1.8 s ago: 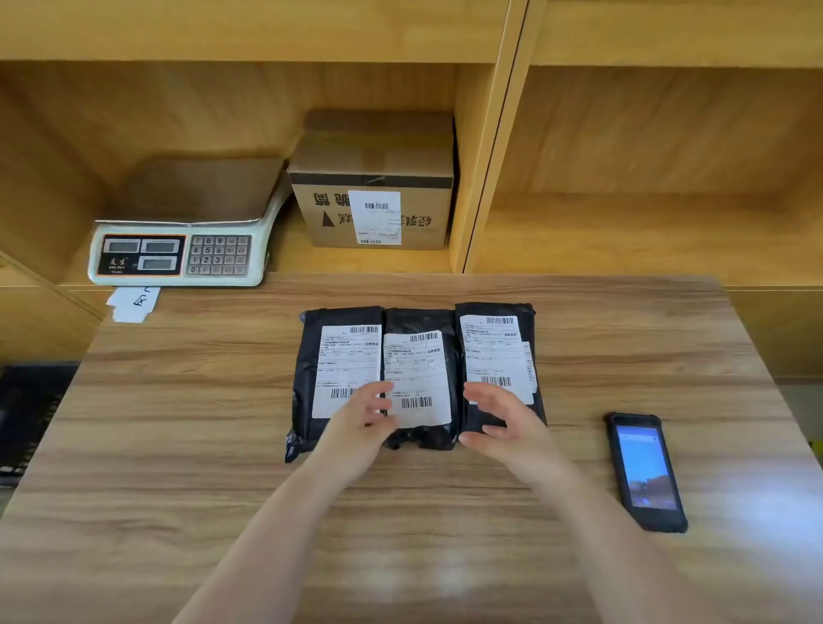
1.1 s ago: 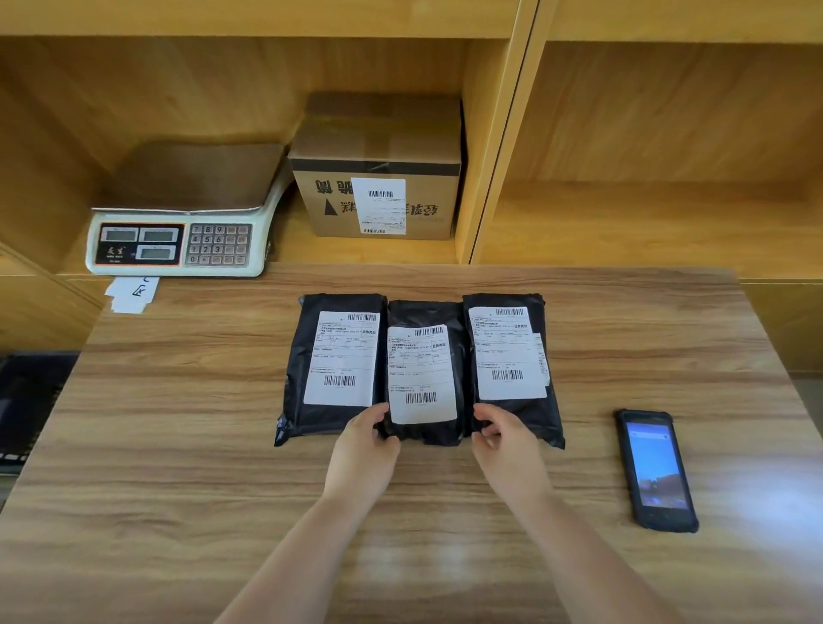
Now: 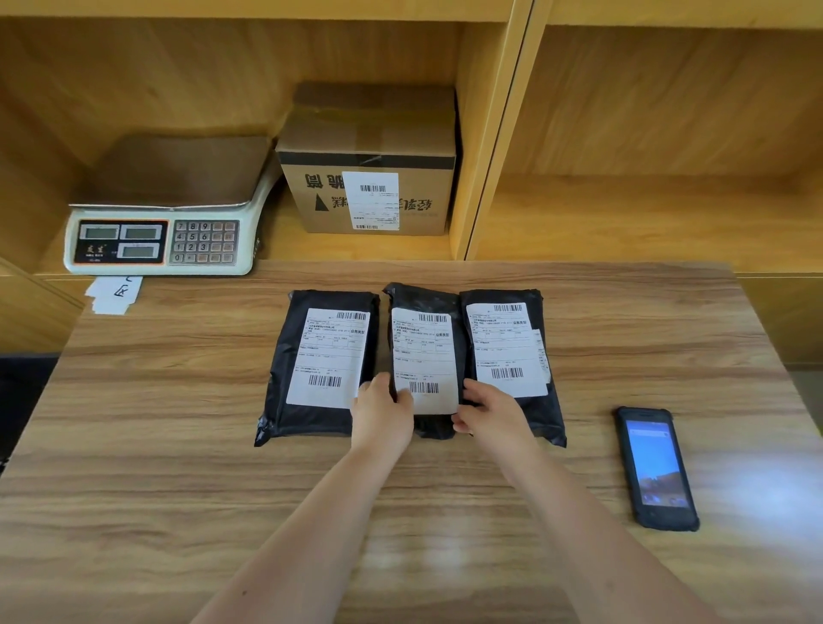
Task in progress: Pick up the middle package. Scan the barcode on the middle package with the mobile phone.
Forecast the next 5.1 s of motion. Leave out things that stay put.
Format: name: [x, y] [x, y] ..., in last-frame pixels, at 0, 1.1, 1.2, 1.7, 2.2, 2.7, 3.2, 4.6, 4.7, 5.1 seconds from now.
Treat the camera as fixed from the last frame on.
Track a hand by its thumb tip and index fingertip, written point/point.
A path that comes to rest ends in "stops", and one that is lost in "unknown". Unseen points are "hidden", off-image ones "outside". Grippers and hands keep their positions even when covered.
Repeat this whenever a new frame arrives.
black package with white label: [423, 359] [425, 339] [442, 339] [535, 364] [576, 358] [570, 353] [565, 351] [402, 315] [403, 316] [399, 311]
black mobile phone: [656, 467] [656, 467] [656, 467] [656, 467] [653, 457] [657, 460] [677, 454] [603, 564] [600, 580] [582, 593]
left hand: [400, 390]/[400, 400] [415, 387]/[414, 364] [428, 387]/[427, 364] [510, 400]/[506, 380] [548, 399]/[540, 369] [542, 393]/[538, 368] [538, 389]/[534, 362] [390, 390]/[369, 333] [387, 391]/[367, 333] [379, 401]/[370, 334]
right hand: [465, 411]/[467, 380] [508, 416]/[506, 381] [515, 416]/[516, 380] [603, 442]/[610, 410] [619, 481]/[680, 471] [635, 482]/[680, 478] [650, 479]/[694, 467] outside/[609, 483] outside/[603, 493] outside/[591, 499]

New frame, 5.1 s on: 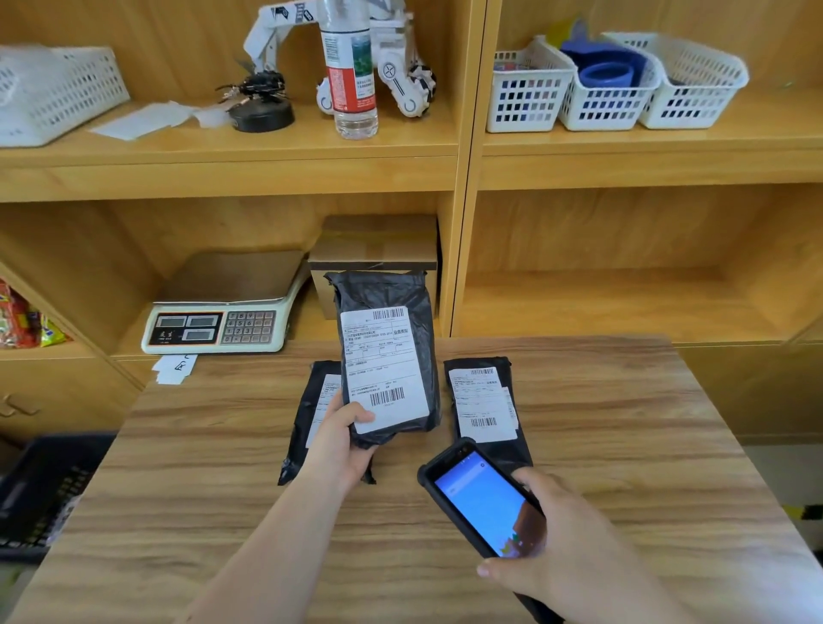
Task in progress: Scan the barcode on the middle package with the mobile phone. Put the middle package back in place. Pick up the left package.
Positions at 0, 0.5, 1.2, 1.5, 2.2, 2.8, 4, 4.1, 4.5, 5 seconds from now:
black package with white label: [387, 356] [382, 350] [391, 361] [395, 369] [405, 398] [417, 403] [407, 408] stops
black package with white label: [318, 409] [318, 409] [318, 409] [318, 409] [318, 409] [318, 409] [318, 409] [318, 409] [318, 409] [337, 418]
black mobile phone: [490, 509] [496, 506] [505, 493] [516, 482] [530, 468] [557, 478] [559, 478] [554, 472] [513, 460] [464, 450]
left hand: [375, 419]/[369, 374] [372, 417]/[367, 369] [380, 419]/[374, 379] [385, 419]/[381, 389] [393, 424]/[390, 414] [401, 432]/[398, 418] [380, 433]/[364, 405] [368, 429]/[354, 402] [316, 426]/[293, 422] [319, 418]/[310, 432]
right hand: [472, 569]/[499, 459] [480, 565]/[506, 462] [490, 546]/[517, 455] [496, 530]/[531, 455] [508, 502]/[551, 454] [534, 498]/[577, 473] [536, 508]/[569, 480] [531, 503]/[564, 474] [492, 496]/[529, 448] [443, 481]/[482, 431]

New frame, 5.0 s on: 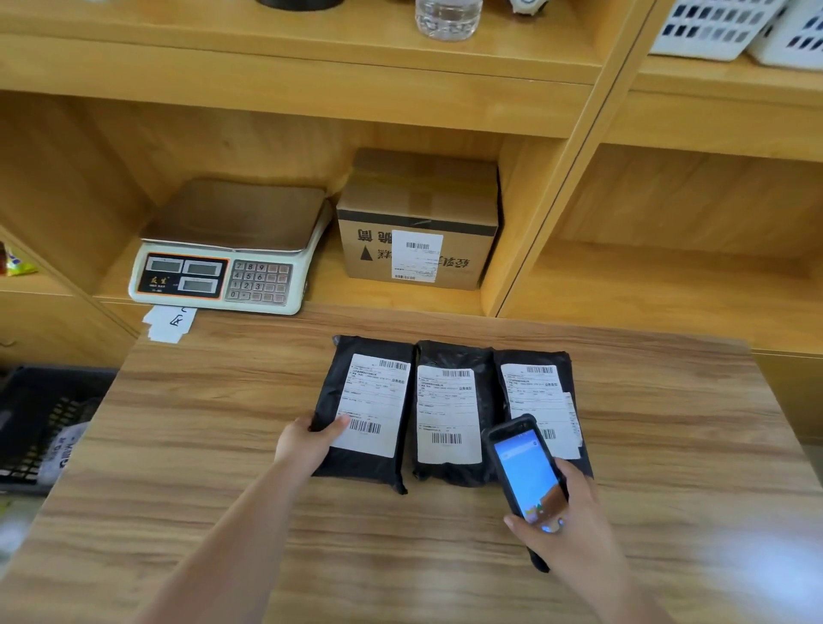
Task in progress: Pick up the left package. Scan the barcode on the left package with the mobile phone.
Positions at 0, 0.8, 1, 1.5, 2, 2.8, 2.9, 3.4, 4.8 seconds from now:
black package with white label: [366, 410] [362, 418] [362, 420] [343, 393] [351, 362] [372, 347] [377, 349] [380, 356] [357, 392]
black mobile phone: [530, 480] [511, 475] [510, 474] [512, 467] [510, 498] [532, 556] [534, 560] [536, 567] [524, 519]
left hand: [347, 413]/[333, 424] [358, 430]/[341, 421] [360, 434]/[351, 430] [336, 412]/[329, 392] [345, 390]/[333, 355] [365, 383]/[347, 340] [369, 385]/[350, 342] [372, 394]/[354, 351] [346, 400]/[342, 397]
right hand: [506, 521]/[551, 457] [487, 516]/[538, 451] [487, 517]/[536, 450] [490, 506]/[522, 449] [497, 572]/[525, 456] outside/[541, 486] outside/[545, 488] outside/[549, 496] [501, 590]/[540, 468]

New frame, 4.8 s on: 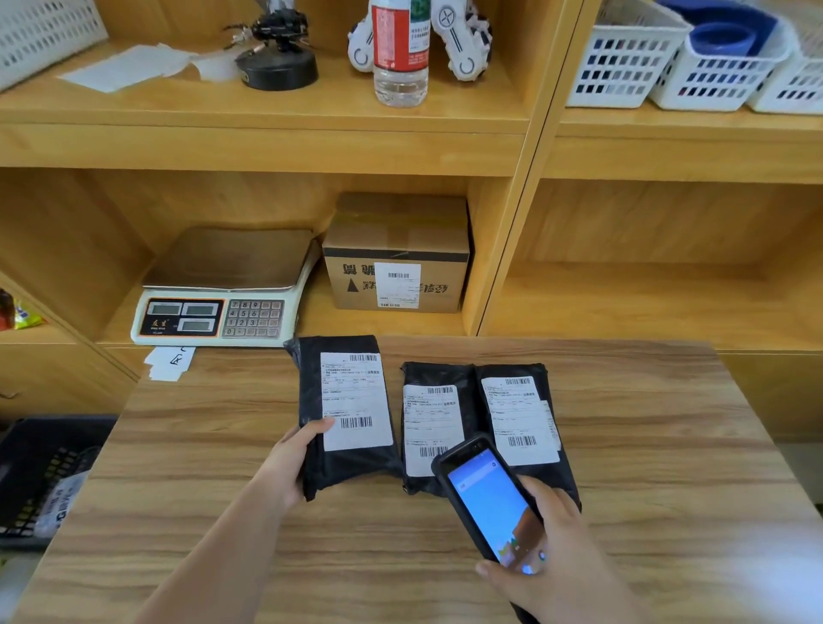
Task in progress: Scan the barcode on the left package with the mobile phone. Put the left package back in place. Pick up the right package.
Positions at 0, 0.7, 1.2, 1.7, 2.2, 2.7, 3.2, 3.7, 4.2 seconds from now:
black package with white label: [347, 412] [351, 420] [359, 420] [366, 418] [378, 415] stops
black package with overlapping white labels: [523, 427] [523, 427] [523, 427] [523, 427] [523, 427] [523, 427] [530, 429] [539, 428] [545, 426]
black mobile phone: [496, 508] [496, 491] [501, 498] [532, 500] [596, 495] [640, 506] [641, 508] [640, 509] [642, 517]
left hand: [337, 419]/[334, 418] [340, 429]/[335, 424] [349, 428]/[341, 428] [358, 420]/[329, 402] [463, 417]/[453, 397] [495, 417]/[489, 430] [500, 416]/[498, 427] [522, 412]/[525, 417] [542, 408]/[527, 409]
right hand: [476, 570]/[511, 463] [477, 538]/[515, 458] [482, 545]/[521, 464] [510, 551]/[553, 470] [575, 541]/[616, 472] [616, 547]/[658, 487] [617, 549]/[656, 488] [617, 553]/[655, 490] [622, 555]/[658, 497]

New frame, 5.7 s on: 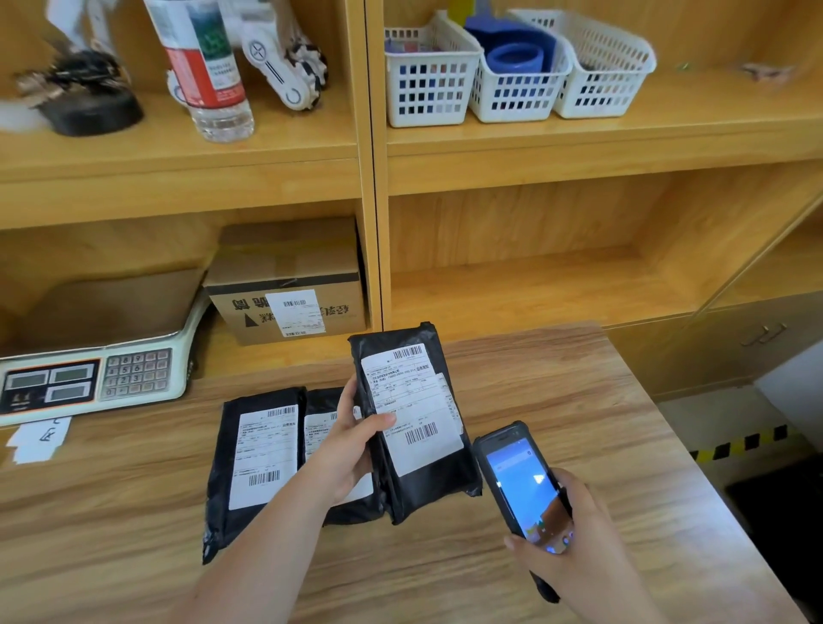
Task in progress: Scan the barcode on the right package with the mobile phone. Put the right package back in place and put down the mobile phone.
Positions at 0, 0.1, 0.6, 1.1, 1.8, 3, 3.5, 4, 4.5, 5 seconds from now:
black package with overlapping white labels: [414, 419] [410, 418] [392, 393] [381, 371] [383, 380] [418, 412] [431, 429] [431, 429] [423, 433] [421, 435]
black mobile phone: [526, 493] [522, 494] [498, 536] [505, 564] [511, 568] [532, 531] [532, 516] [530, 506] [532, 507] [541, 505]
left hand: [395, 422]/[367, 376] [391, 420]/[366, 375] [373, 408]/[352, 363] [362, 391]/[344, 342] [364, 398]/[346, 350] [402, 411]/[394, 404] [419, 418]/[417, 420] [418, 415]/[415, 417] [398, 424]/[397, 429] [386, 437]/[372, 404]
right hand: [504, 545]/[543, 468] [499, 551]/[538, 467] [481, 611]/[510, 485] outside/[517, 520] outside/[521, 520] [510, 594]/[542, 499] [513, 559]/[545, 492] [513, 546]/[541, 486] [514, 543]/[547, 480] [522, 544]/[556, 492]

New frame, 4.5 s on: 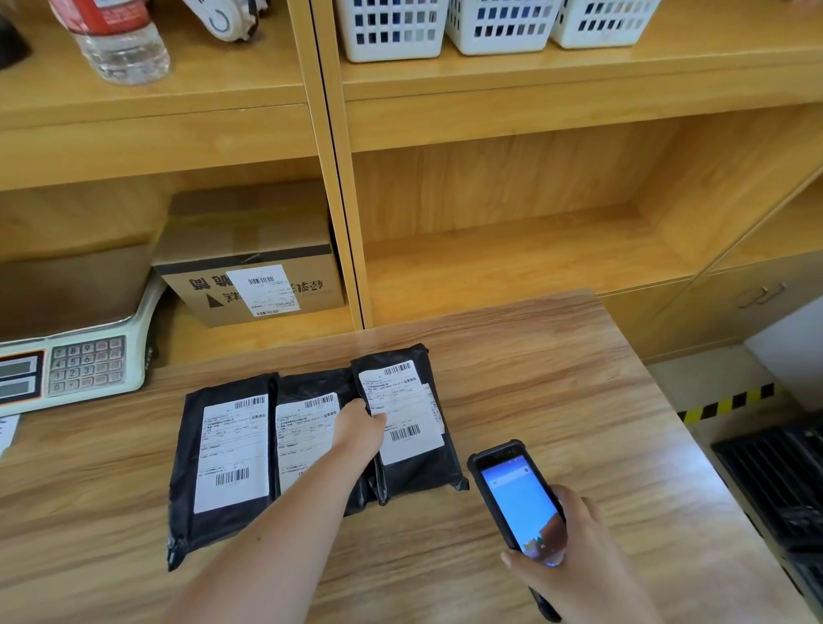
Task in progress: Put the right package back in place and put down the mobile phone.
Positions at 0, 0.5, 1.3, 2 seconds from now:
black mobile phone: [522, 509] [532, 501] [525, 465] [527, 468]
left hand: [378, 413]/[377, 419] [364, 430]/[348, 393] outside outside
right hand: [502, 553]/[539, 476] [511, 545]/[548, 486] [507, 491]/[554, 462] [510, 495]/[559, 463]

